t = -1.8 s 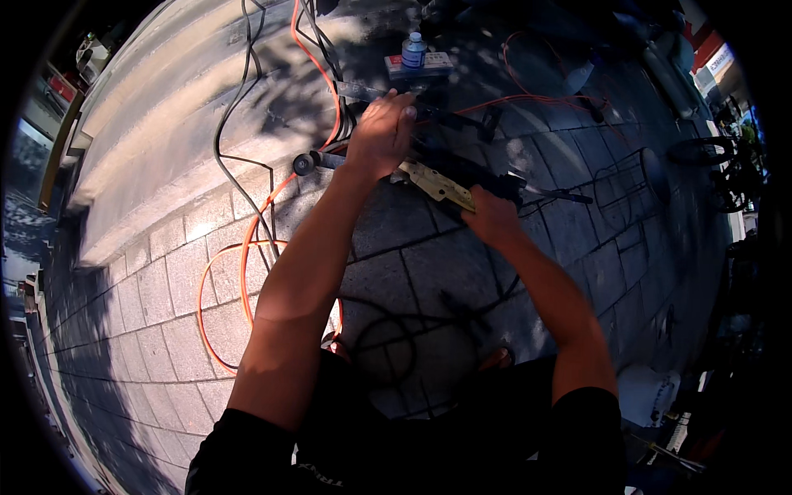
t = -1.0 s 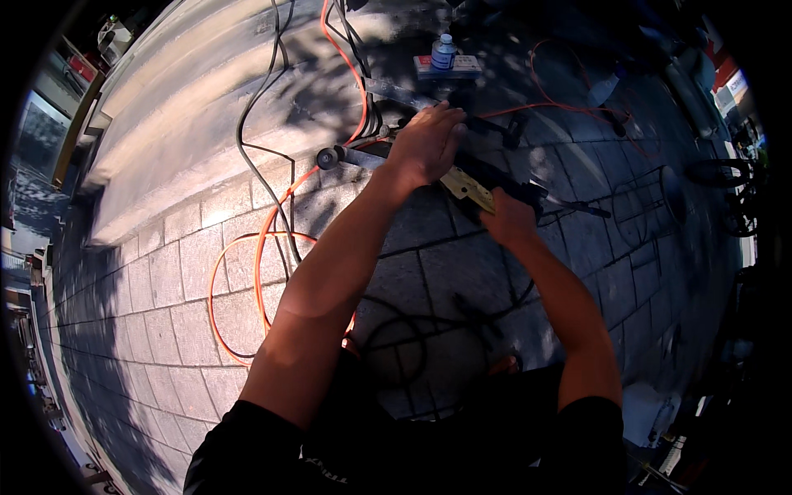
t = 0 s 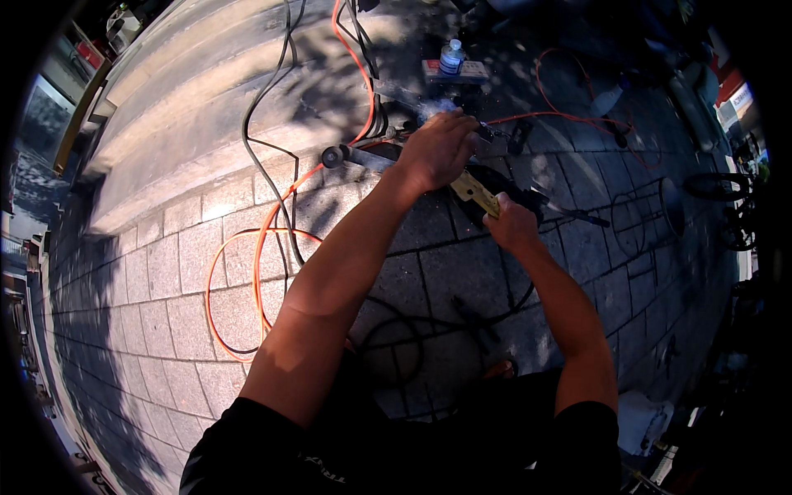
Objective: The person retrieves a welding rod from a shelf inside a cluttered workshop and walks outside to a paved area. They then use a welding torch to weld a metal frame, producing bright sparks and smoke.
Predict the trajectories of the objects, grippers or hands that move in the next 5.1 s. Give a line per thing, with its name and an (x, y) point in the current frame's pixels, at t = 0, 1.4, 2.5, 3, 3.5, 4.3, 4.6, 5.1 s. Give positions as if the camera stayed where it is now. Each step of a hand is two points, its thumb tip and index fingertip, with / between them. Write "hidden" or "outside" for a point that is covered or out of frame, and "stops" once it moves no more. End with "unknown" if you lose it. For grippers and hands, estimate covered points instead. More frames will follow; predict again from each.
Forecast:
left hand: (473, 138)/(473, 122) (434, 108)/(437, 97) (470, 143)/(471, 130) (469, 141)/(470, 129) (466, 135)/(468, 121) (442, 118)/(445, 106) (458, 132)/(461, 118) (474, 151)/(476, 137)

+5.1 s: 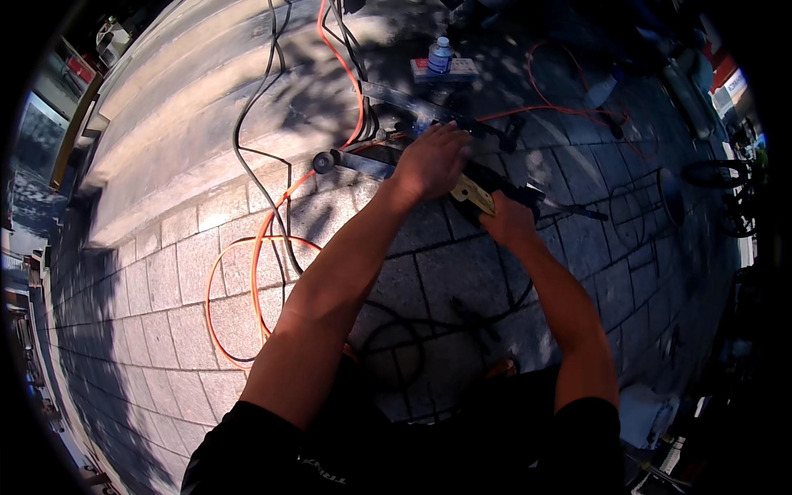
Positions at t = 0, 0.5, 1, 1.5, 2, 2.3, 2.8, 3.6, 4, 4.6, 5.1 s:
left hand: (466, 150)/(467, 136) (469, 151)/(470, 136) (469, 149)/(469, 134) (443, 120)/(445, 102) (422, 115)/(425, 101) (441, 130)/(444, 115) (466, 155)/(468, 139) (470, 156)/(471, 141) (471, 156)/(472, 141) (436, 109)/(439, 94) (425, 111)/(430, 98)

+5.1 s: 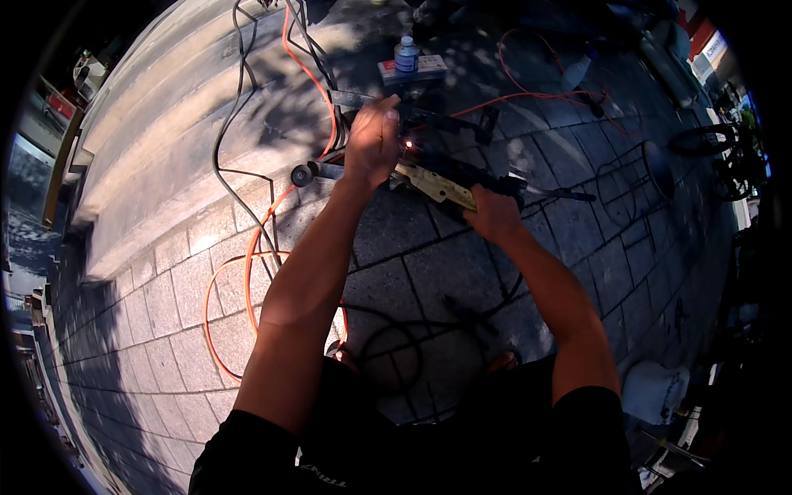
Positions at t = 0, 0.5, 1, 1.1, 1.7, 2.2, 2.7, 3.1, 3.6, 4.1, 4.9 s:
yellow welding electrode holder: (437, 186) (447, 186) (454, 189) (455, 188) (454, 188) (454, 188) (435, 187) (442, 183) (450, 186) (459, 190) (458, 189)
left hand: (392, 114)/(397, 100) (423, 139)/(426, 124) (441, 152)/(442, 137) (441, 151)/(443, 137) (442, 152)/(444, 138) (442, 153)/(443, 138) (376, 98)/(382, 87) (396, 117)/(401, 103) (435, 147)/(437, 132) (452, 159)/(452, 143) (449, 155)/(449, 140)

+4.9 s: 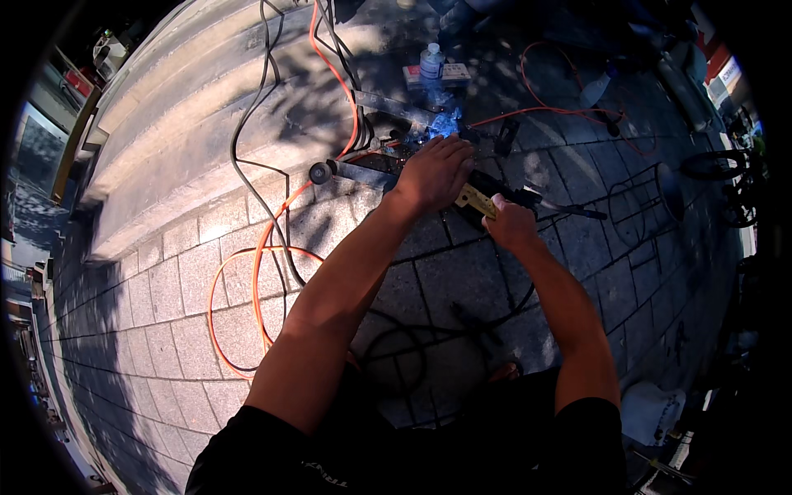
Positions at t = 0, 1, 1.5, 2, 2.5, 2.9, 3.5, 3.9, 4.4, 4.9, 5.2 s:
yellow welding electrode holder: (474, 198) (459, 192) (465, 194) (474, 199) (474, 199) (474, 198) (460, 192) (463, 194) (463, 194) (474, 199) (476, 199)
left hand: (470, 164)/(470, 149) (420, 129)/(424, 116) (451, 153)/(454, 139) (468, 165)/(472, 151) (468, 165)/(470, 151) (468, 165)/(471, 151) (419, 120)/(425, 108) (422, 128)/(427, 115) (429, 136)/(432, 123) (464, 162)/(468, 147) (467, 165)/(470, 150)

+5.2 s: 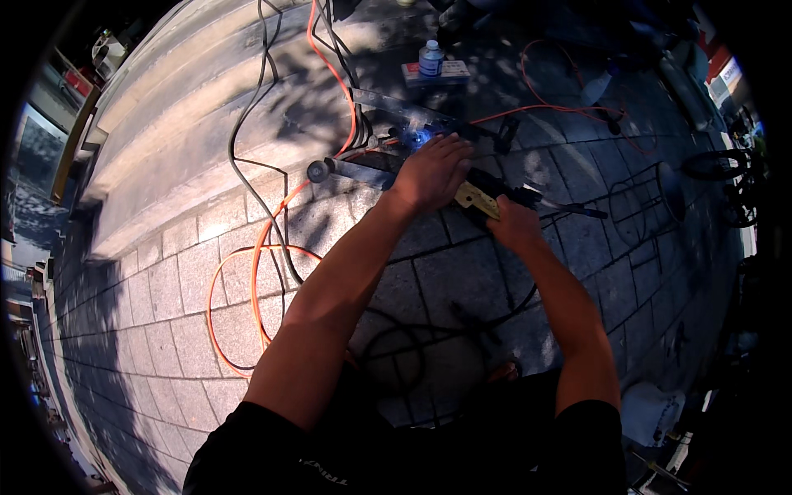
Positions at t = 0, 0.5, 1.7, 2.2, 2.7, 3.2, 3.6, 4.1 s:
yellow welding electrode holder: (475, 198) (474, 198) (465, 192) (455, 198) (451, 191) (446, 182) stops
left hand: (466, 163)/(469, 148) (465, 165)/(469, 150) (439, 130)/(443, 113) (374, 98)/(380, 91) (381, 109)/(387, 100) (393, 121)/(395, 109) (400, 126)/(401, 114) (432, 148)/(431, 128)
right hand: (490, 222)/(501, 207) (488, 221)/(500, 202) (486, 222)/(497, 205) (484, 227)/(493, 208) (478, 221)/(488, 201) (470, 215)/(480, 196) (467, 210)/(478, 192) (467, 206)/(477, 187)

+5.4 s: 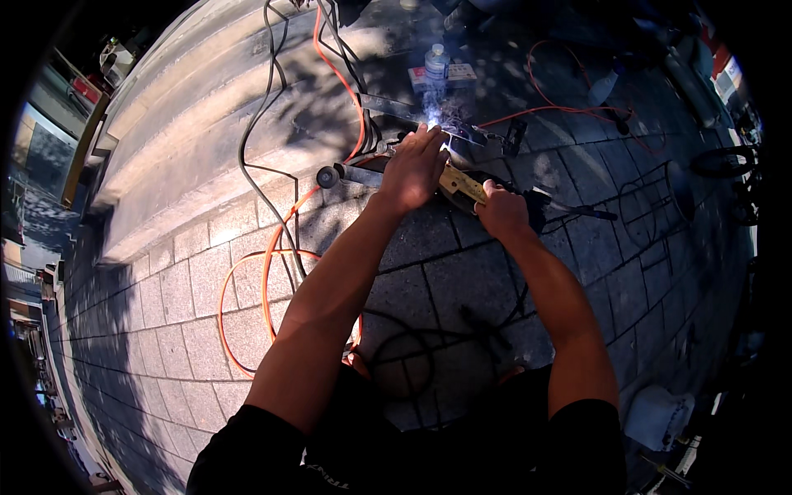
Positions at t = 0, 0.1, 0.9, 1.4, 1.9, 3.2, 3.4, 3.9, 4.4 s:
left hand: (445, 155)/(443, 133) (443, 156)/(443, 134) (405, 120)/(397, 101) (400, 124)/(394, 107) (409, 135)/(404, 114) (420, 137)/(418, 117) (436, 152)/(434, 129) (447, 159)/(445, 133) (450, 158)/(449, 134)
right hand: (477, 207)/(488, 189) (476, 208)/(487, 189) (488, 220)/(496, 202) (482, 215)/(491, 197) (478, 212)/(487, 193) stops

